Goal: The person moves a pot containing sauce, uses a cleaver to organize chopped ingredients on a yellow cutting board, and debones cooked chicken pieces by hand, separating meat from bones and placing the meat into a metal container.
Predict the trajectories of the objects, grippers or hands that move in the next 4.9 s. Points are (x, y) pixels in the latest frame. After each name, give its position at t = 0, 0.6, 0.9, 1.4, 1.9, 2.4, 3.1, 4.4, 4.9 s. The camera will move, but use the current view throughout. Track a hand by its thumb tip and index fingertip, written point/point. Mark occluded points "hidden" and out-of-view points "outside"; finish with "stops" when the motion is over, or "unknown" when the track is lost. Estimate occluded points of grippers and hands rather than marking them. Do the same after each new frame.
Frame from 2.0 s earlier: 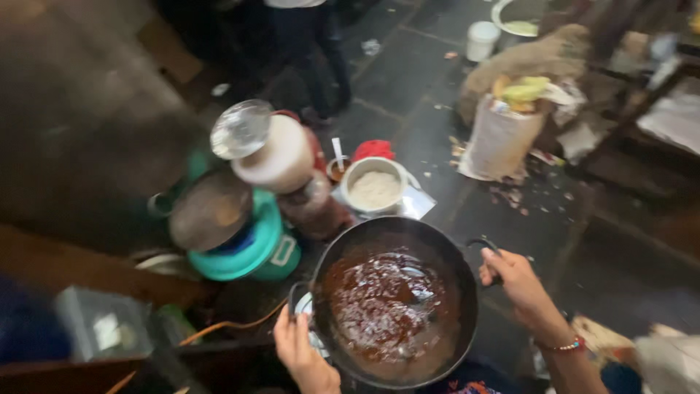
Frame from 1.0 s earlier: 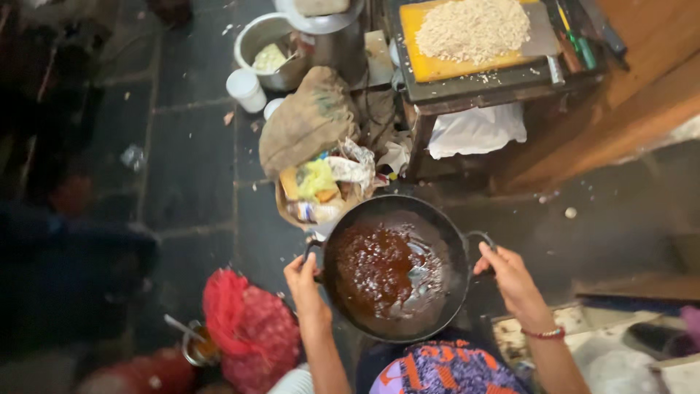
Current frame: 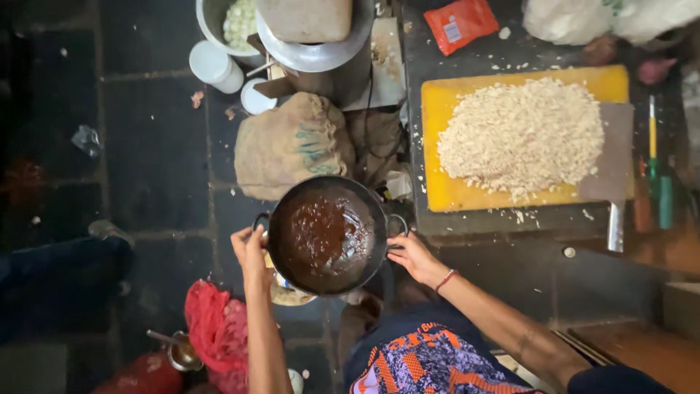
black two-handled wok with sauce: (327, 235) (314, 169) (306, 145) (304, 142) (313, 147) (311, 152) stops
stacked cream plastic buckets: (304, 19) (304, 19) (304, 19) (304, 19) (304, 19) (304, 19) (304, 19) outside hidden
left hand: (259, 226)/(251, 228) (258, 165)/(252, 166) (254, 167)/(249, 166) (267, 170)/(247, 175) (294, 188)/(269, 193) (298, 206)/(290, 207) (337, 226)/(341, 225) (333, 245)/(343, 246) unknown
right hand: (393, 240)/(397, 238) (375, 201)/(380, 201) (364, 150)/(366, 152) (351, 140)/(374, 136) (357, 171)/(379, 170) (370, 156)/(378, 164) (359, 150)/(360, 163) (372, 10)/outside outside

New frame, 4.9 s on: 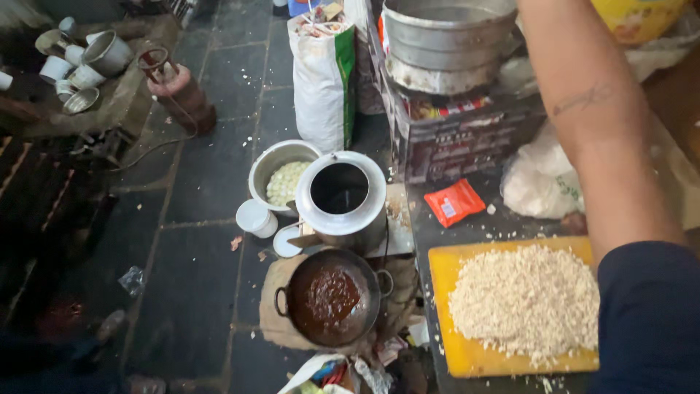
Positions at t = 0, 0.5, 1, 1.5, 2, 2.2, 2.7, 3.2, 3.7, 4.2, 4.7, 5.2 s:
black two-handled wok with sauce: (332, 299) (332, 299) (332, 299) (323, 308) (321, 310) (316, 292) (328, 194) (329, 189) (340, 182) stops
steel cleaver: (627, 340) (627, 340) (627, 340) (627, 340) (627, 340) (627, 340) (627, 340) (627, 340) (627, 340) (627, 340) (627, 340) (667, 327)
right hand: (426, 39)/(419, 32) (421, 69)/(425, 64) (397, 208)/(409, 185) (360, 296)/(387, 284) (365, 291)/(370, 292) (368, 279)/(376, 274) (378, 195)/(383, 186) (367, 223)/(379, 204) (425, 332)/(418, 333) (617, 377)/(637, 367) outside/(690, 361) (698, 388)/outside

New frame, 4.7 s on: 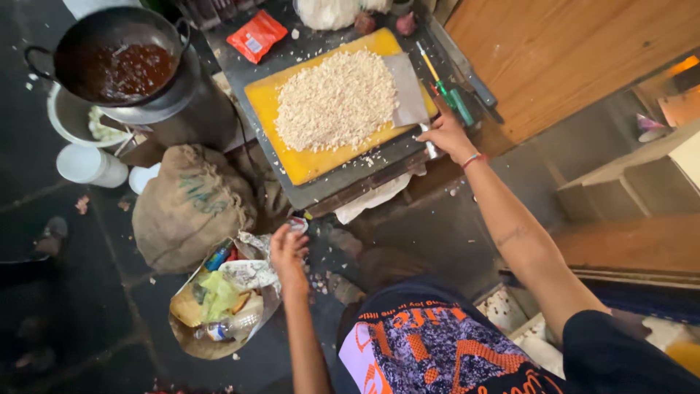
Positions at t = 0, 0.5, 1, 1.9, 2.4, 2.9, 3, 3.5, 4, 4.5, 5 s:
steel cleaver: (407, 92) (388, 63) (377, 38) (393, 65) (372, 81) (384, 78) (382, 83) (297, 75) (131, 60) (294, 41) (399, 77)
pile of pale chopped ingredients: (335, 101) (335, 101) (335, 101) (337, 109) (337, 117) (334, 116) (334, 117) (324, 113) (332, 120) stops
left hand: (288, 237)/(285, 228) (313, 235)/(308, 229) (291, 118)/(259, 107) (302, 106)/(268, 93) (305, 112)/(272, 98) (300, 112)/(268, 100) (300, 112)/(268, 100) (293, 116)/(262, 104) (289, 120)/(260, 107) (291, 120)/(262, 108) (299, 120)/(266, 107)
right hand: (424, 136)/(437, 98) (420, 100)/(425, 96) (410, 86)/(414, 76) (417, 82)/(429, 93) (394, 102)/(400, 116) (411, 99)/(418, 111) (412, 104)/(420, 116) (333, 87)/(346, 100) (156, 40)/(159, 40) (331, 45)/(353, 61) (422, 97)/(424, 92)

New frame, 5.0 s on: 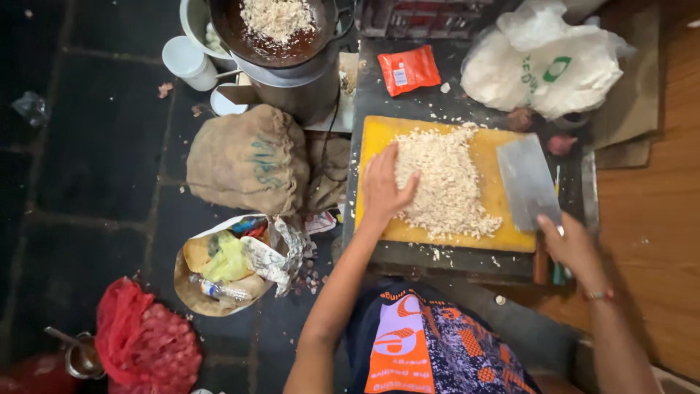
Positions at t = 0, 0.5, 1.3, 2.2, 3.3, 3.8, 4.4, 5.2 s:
steel cleaver: (528, 182) (460, 156) (465, 226) (473, 166) (487, 174) (493, 160) (496, 161) (498, 174)
pile of pale chopped ingredients: (440, 183) (445, 191) (451, 192) (450, 189) (452, 187) (453, 182) (455, 181) (459, 184)
left hand: (417, 173)/(395, 143) (423, 176)/(405, 149) (447, 162)/(448, 139) (411, 179)/(401, 153) (421, 181)/(408, 156) (417, 177)/(403, 154) (422, 175)/(407, 152) (424, 177)/(410, 154)
right hand: (541, 217)/(543, 210) (502, 178)/(509, 173) (515, 241)/(527, 235) (505, 198)/(517, 197) (514, 211)/(524, 212) (511, 206)/(521, 208) (521, 209)/(526, 210) (526, 209)/(534, 211)

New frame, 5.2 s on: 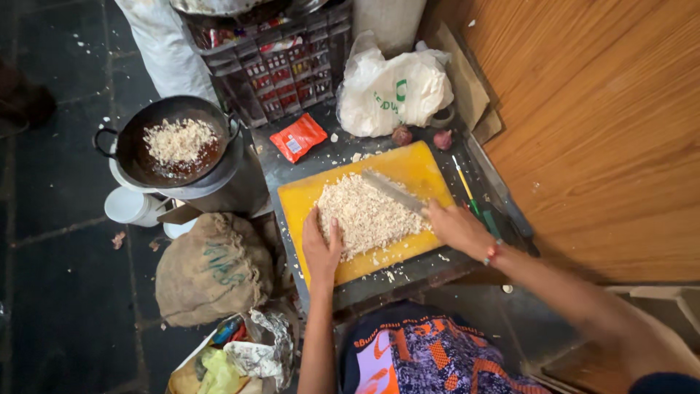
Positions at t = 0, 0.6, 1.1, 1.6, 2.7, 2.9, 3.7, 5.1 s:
steel cleaver: (394, 192) (400, 178) (376, 197) (376, 196) (396, 195) (423, 176) (387, 186) (273, 167)
pile of pale chopped ingredients: (367, 213) (366, 217) (364, 217) (365, 220) (368, 217) (371, 217) (368, 223) (339, 227)
left hand: (333, 221)/(316, 208) (331, 229)/(314, 216) (332, 226)/(315, 215) (331, 226)/(315, 214) (332, 226)/(314, 213) (333, 227)/(314, 215) (333, 230)/(312, 217) (318, 234)/(298, 221)
right hand: (427, 209)/(437, 207) (432, 208)/(441, 207) (408, 209)/(418, 208) (409, 209)/(416, 207) (425, 211)/(436, 211) (456, 197)/(468, 202) (416, 199)/(424, 207) (316, 166)/(324, 177)

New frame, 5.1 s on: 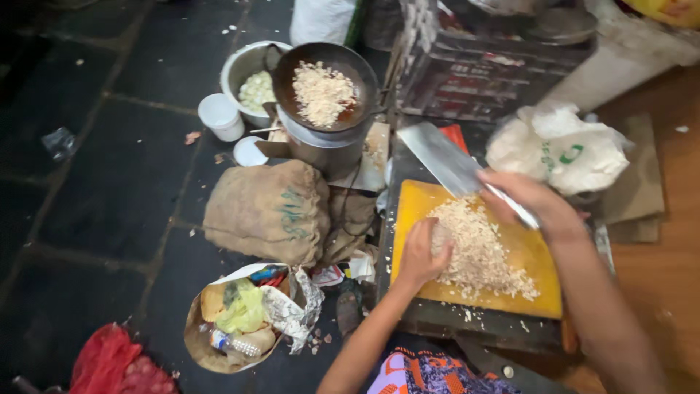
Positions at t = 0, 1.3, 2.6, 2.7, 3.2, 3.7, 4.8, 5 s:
steel cleaver: (441, 159) (505, 236) (559, 283) (560, 283) (574, 218) (498, 198) (502, 191) (509, 177)
left hand: (452, 244)/(437, 221) (449, 230)/(436, 217) (483, 190)/(478, 187) (496, 196)/(488, 194) (453, 205)/(442, 189) (446, 234)/(430, 215) (452, 238)/(433, 218) (454, 238)/(436, 219)
right hand: (486, 181)/(488, 195) (537, 263)/(533, 259) (560, 331)/(555, 340) (564, 331)/(558, 342) (599, 272)/(595, 273) (528, 235)/(534, 236) (537, 219)/(546, 220) (534, 211)/(543, 210)

